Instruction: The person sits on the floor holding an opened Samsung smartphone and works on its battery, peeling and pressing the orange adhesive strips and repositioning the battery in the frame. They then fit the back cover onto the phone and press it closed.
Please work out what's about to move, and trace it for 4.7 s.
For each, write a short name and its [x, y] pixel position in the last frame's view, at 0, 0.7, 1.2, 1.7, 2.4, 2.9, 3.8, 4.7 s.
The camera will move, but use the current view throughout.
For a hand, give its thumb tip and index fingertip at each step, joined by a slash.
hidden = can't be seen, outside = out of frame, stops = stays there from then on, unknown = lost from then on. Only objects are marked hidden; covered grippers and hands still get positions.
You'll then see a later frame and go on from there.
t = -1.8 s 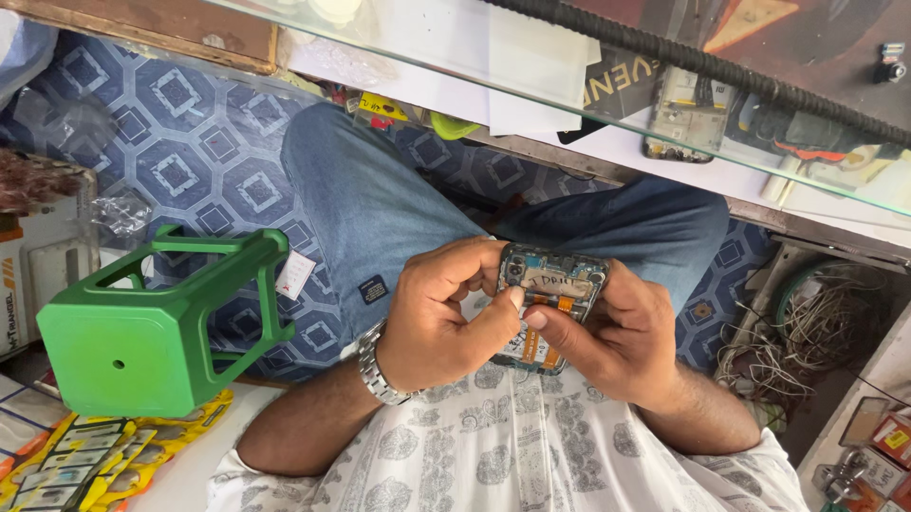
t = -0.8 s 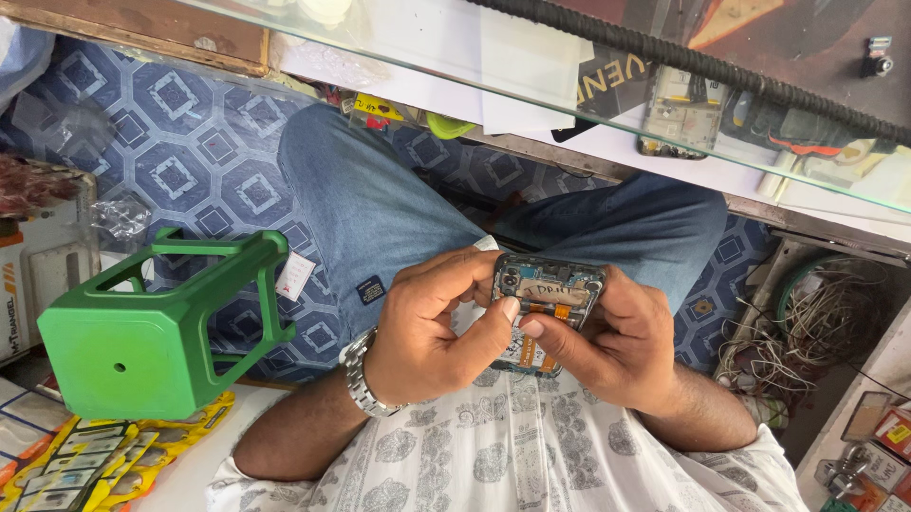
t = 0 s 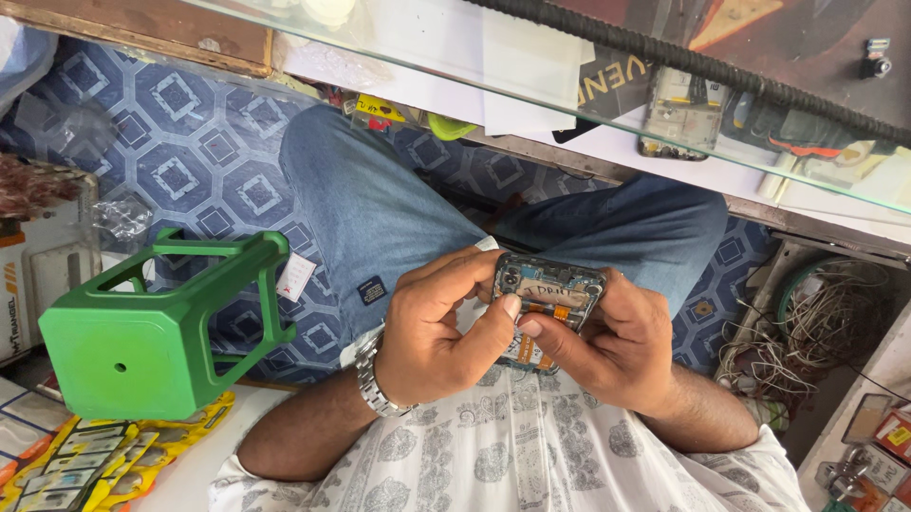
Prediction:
left hand: [512, 302]/[521, 263] [511, 314]/[518, 267] [512, 318]/[519, 299] [511, 330]/[521, 304] [510, 331]/[522, 310] [514, 314]/[520, 298] [494, 297]/[498, 278] [489, 295]/[489, 286]
right hand: [534, 330]/[541, 288] [533, 330]/[540, 289] [531, 337]/[544, 299] [536, 339]/[546, 300] [530, 348]/[548, 307] [526, 336]/[541, 297] [538, 325]/[539, 286] [531, 324]/[534, 286]

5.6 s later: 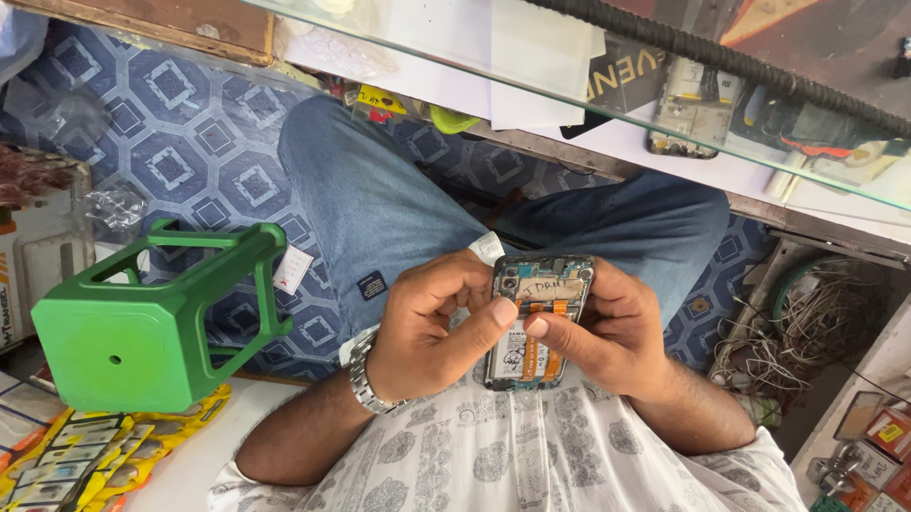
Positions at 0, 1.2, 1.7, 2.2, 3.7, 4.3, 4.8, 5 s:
opened Samsung smartphone: [534, 320] [533, 308] [532, 307] [529, 304] [523, 301] [520, 306] [526, 292] [527, 298]
left hand: [506, 311]/[499, 312] [517, 311]/[516, 268] [520, 293]/[521, 247] [514, 295]/[502, 226] [512, 296]/[502, 226] [510, 298]/[495, 222] [520, 309]/[521, 265] [521, 322]/[525, 304]
right hand: [541, 328]/[534, 285] [542, 322]/[532, 282] [535, 326]/[533, 282] [533, 323]/[527, 274] [524, 330]/[521, 276] [529, 322]/[519, 271] [536, 337]/[528, 300] [536, 342]/[527, 305]

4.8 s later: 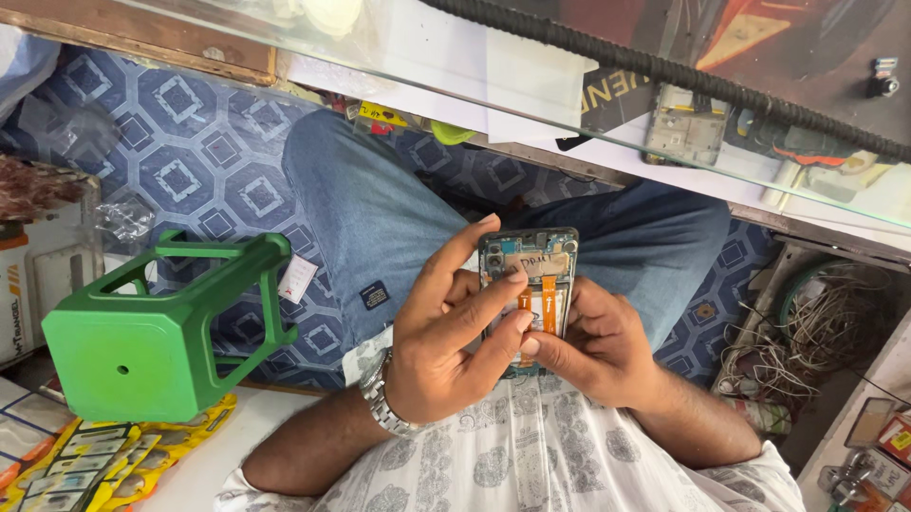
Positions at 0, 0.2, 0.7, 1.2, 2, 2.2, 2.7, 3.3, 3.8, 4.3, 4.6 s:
opened Samsung smartphone: [525, 302] [526, 308] [534, 323] [537, 326] [535, 320] [535, 320] [531, 309] stops
left hand: [519, 319]/[519, 275] [520, 331]/[523, 314] [524, 363]/[537, 347] [525, 365]/[539, 352] [530, 351]/[540, 315] [530, 343]/[452, 220] [517, 303]/[508, 230] [512, 297]/[503, 221] stops
right hand: [536, 346]/[527, 309] [536, 351]/[527, 314] [541, 374]/[528, 327] [542, 379]/[530, 328] [542, 369]/[527, 317] [543, 367]/[528, 313] [526, 353]/[528, 299] [520, 345]/[526, 296] stops

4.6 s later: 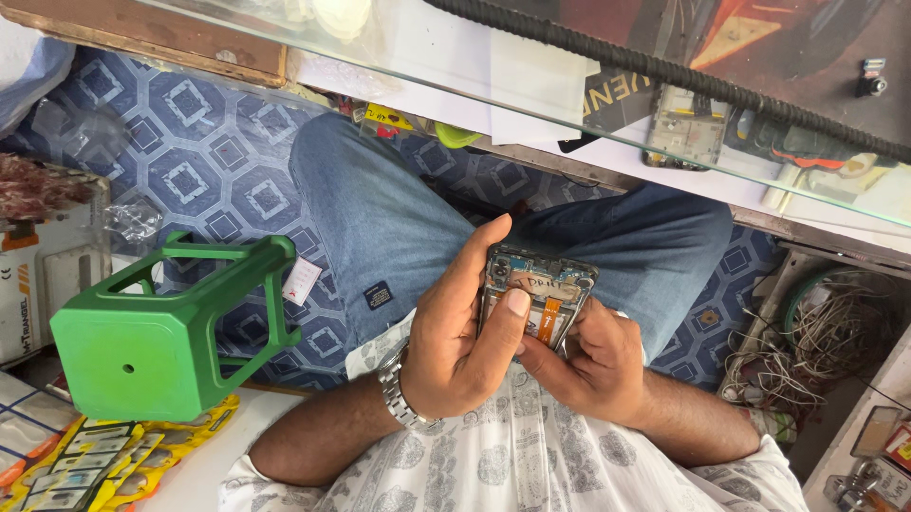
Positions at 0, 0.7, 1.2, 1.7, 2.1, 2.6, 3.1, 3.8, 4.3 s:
opened Samsung smartphone: [531, 304] [531, 306] [531, 308] [532, 308] [533, 311] [533, 312] [532, 311] [536, 320] [541, 338]
left hand: [514, 302]/[506, 219] [516, 305]/[507, 223] [516, 310]/[505, 224] [516, 311]/[504, 227] [516, 314]/[505, 231] [516, 316]/[507, 235] [513, 316]/[504, 236] [514, 329]/[518, 254] [516, 349]/[515, 262]
right hand: [522, 343]/[532, 295] [518, 345]/[532, 293] [519, 345]/[531, 293] [518, 347]/[531, 298] [519, 348]/[534, 300] [518, 350]/[535, 304] [517, 352]/[532, 303] [518, 339]/[553, 323] [520, 350]/[554, 331]

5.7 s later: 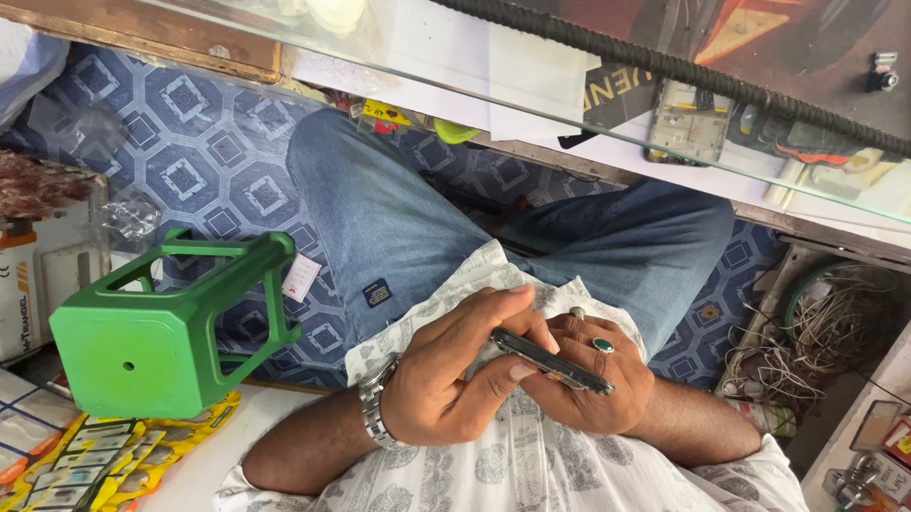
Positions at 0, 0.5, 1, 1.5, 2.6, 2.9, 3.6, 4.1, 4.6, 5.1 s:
opened Samsung smartphone: [551, 363] [551, 369] [551, 370] [538, 355] [510, 305] [498, 290] [478, 259] [514, 291] [525, 348] [516, 324]
left hand: [531, 366]/[530, 287] [528, 372]/[532, 297] [527, 374]/[537, 304] [522, 357]/[527, 303] [505, 296]/[485, 196] [496, 279]/[468, 183] [477, 218]/[457, 176] [476, 332]/[474, 242] [532, 360]/[517, 335] [519, 333]/[508, 297]
right hand: [515, 362]/[550, 338] [512, 366]/[549, 339] [513, 362]/[550, 339] [512, 358]/[540, 339] [524, 343]/[511, 311] [535, 312]/[520, 290] [540, 315]/[515, 276] [595, 280]/[602, 210] [576, 344]/[572, 267] [513, 351]/[513, 334]

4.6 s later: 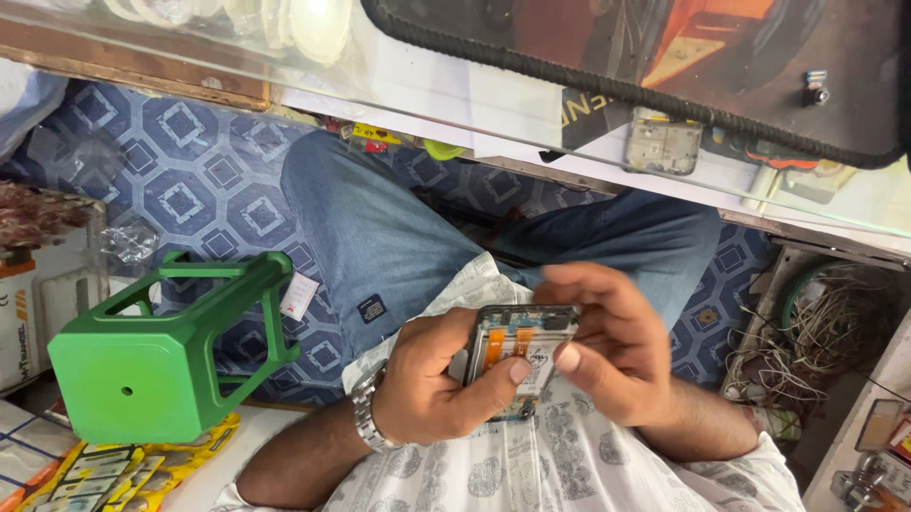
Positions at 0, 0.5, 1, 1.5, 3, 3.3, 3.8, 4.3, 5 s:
opened Samsung smartphone: [515, 357] [506, 334] [514, 340] [516, 354] [518, 324] [519, 318] [517, 317] [526, 312] [554, 303]
left hand: [522, 369]/[507, 345] [508, 343]/[495, 308] [511, 352]/[506, 321] [513, 359]/[508, 328] [522, 313]/[517, 290] [479, 294]/[504, 271] [490, 283]/[505, 269] [500, 305]/[508, 303] [490, 338]/[511, 299]
right hand: [565, 352]/[558, 276] [506, 361]/[506, 345] [510, 372]/[498, 345] [517, 376]/[506, 354] [519, 364]/[509, 350] [523, 355]/[506, 343] [537, 335]/[518, 314] [562, 308]/[544, 279] [586, 254]/[580, 254]

